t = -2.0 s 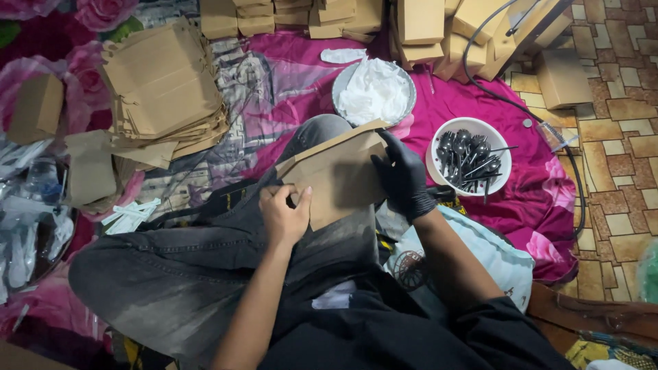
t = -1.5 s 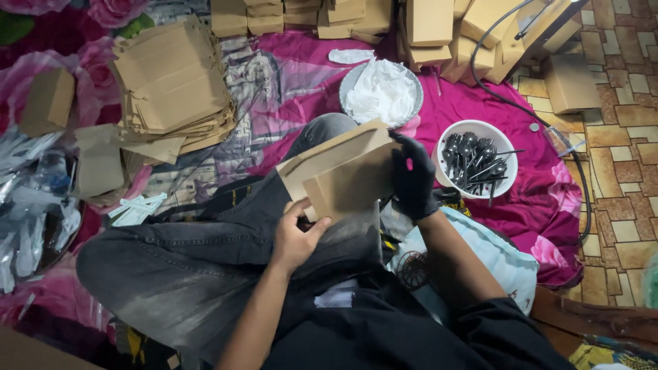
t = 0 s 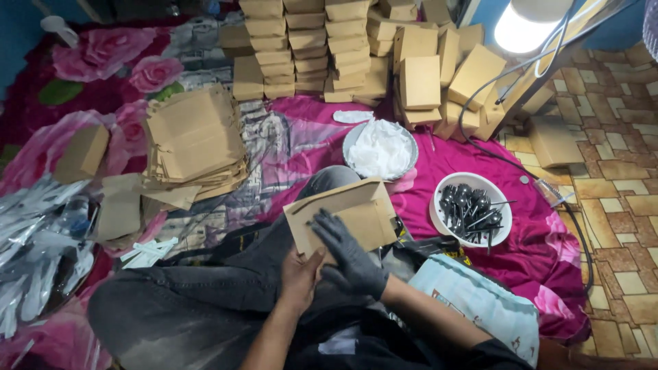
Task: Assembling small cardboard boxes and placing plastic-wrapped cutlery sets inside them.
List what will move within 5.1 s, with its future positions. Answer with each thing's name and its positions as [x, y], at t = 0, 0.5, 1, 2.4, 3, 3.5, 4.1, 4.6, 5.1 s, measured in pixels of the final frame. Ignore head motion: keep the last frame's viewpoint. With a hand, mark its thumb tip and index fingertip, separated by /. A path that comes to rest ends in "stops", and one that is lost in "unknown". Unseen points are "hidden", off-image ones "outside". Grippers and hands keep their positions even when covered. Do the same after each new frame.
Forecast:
brown cardboard box blank: [341, 217] [337, 218] [340, 216] [345, 217] [333, 202] [367, 219] [399, 196] [403, 188] [395, 199]
left hand: [322, 256]/[307, 236] [328, 257]/[329, 255] [322, 266]/[323, 249] [330, 255]/[330, 242] [278, 225]/[284, 214] [330, 193]/[345, 179] [383, 242]/[395, 218] [332, 210]/[337, 197] [323, 221]/[317, 212]
right hand: [319, 271]/[314, 228] [347, 242]/[341, 204] [322, 257]/[319, 212] [377, 208]/[361, 200] [398, 196]/[410, 159] [395, 206]/[403, 175] [431, 185]/[435, 172] [459, 180]/[464, 167] [449, 184]/[457, 174]

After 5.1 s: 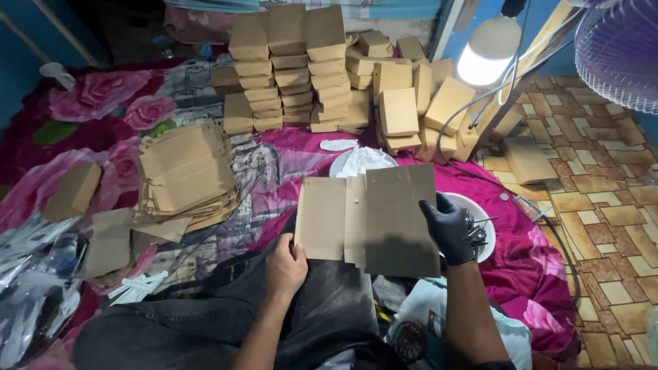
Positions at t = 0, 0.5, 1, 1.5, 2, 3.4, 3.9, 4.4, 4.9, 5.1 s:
brown cardboard box blank: [368, 220] [327, 235] [323, 228] [318, 229] [323, 229] [322, 228] [318, 233] [321, 232] [329, 229] [330, 225]
left hand: [299, 246]/[293, 237] [284, 265]/[285, 253] [288, 273]/[291, 262] [295, 262]/[286, 258] [303, 267]/[297, 265] [307, 259]/[303, 260] [304, 266]/[301, 268] [307, 266]/[304, 268] stops
right hand: [418, 202]/[426, 193] [362, 249]/[354, 227] [325, 279]/[313, 273] [317, 281]/[317, 266] [320, 264]/[318, 244] [307, 266]/[320, 228] [343, 265]/[325, 232] [346, 267]/[334, 229] [336, 246]/[338, 219] [337, 247]/[337, 219]

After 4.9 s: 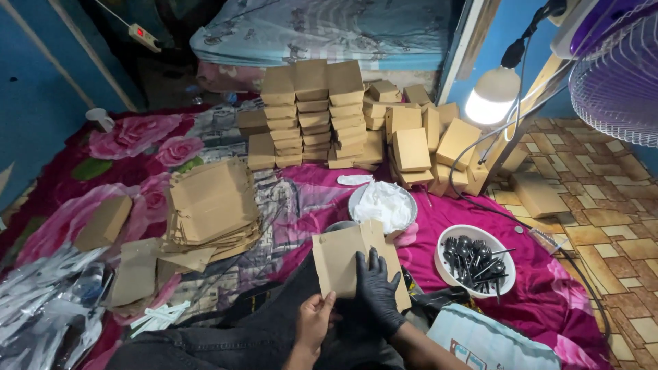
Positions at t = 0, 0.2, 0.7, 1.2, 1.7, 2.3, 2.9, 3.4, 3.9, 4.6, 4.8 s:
brown cardboard box blank: [355, 262] [355, 258] [340, 260] [346, 263] [344, 261] [346, 266] [344, 267] [348, 267] [312, 254] [326, 262] [327, 261]
left hand: [332, 296]/[334, 306] [332, 295]/[336, 301] [283, 287]/[285, 295] [333, 294]/[334, 296] [340, 296]/[339, 297] [341, 298]/[339, 300] [347, 304]/[341, 310] [345, 298]/[342, 306] [302, 284]/[296, 283] [326, 297]/[318, 292] [339, 299]/[326, 291]
right hand: [361, 280]/[363, 253] [361, 281]/[361, 253] [357, 315]/[354, 274] [352, 311]/[355, 297] [357, 301]/[366, 274] [351, 304]/[365, 277] [358, 303]/[365, 278] [353, 305]/[364, 280] [363, 318]/[362, 286] [364, 287]/[368, 268] [365, 288]/[370, 263]

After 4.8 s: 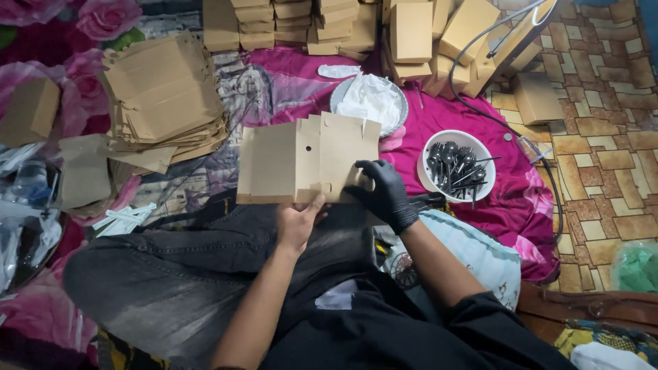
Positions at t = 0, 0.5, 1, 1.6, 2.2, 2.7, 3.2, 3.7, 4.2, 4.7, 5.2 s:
left hand: [320, 199]/[307, 191] [320, 195]/[312, 188] [315, 192]/[318, 198] [319, 195]/[321, 207] [318, 196]/[326, 204] [307, 194]/[315, 201] [285, 191]/[288, 196] [310, 189]/[307, 189] [328, 195]/[328, 199] stops
right hand: [348, 189]/[356, 163] [347, 202]/[355, 159] [330, 204]/[348, 160] [333, 205]/[348, 160] [350, 200]/[352, 156] [360, 200]/[357, 162] [344, 221]/[340, 191] [353, 192]/[350, 191] [353, 195]/[355, 167] [344, 201]/[352, 165] [354, 198]/[352, 165]

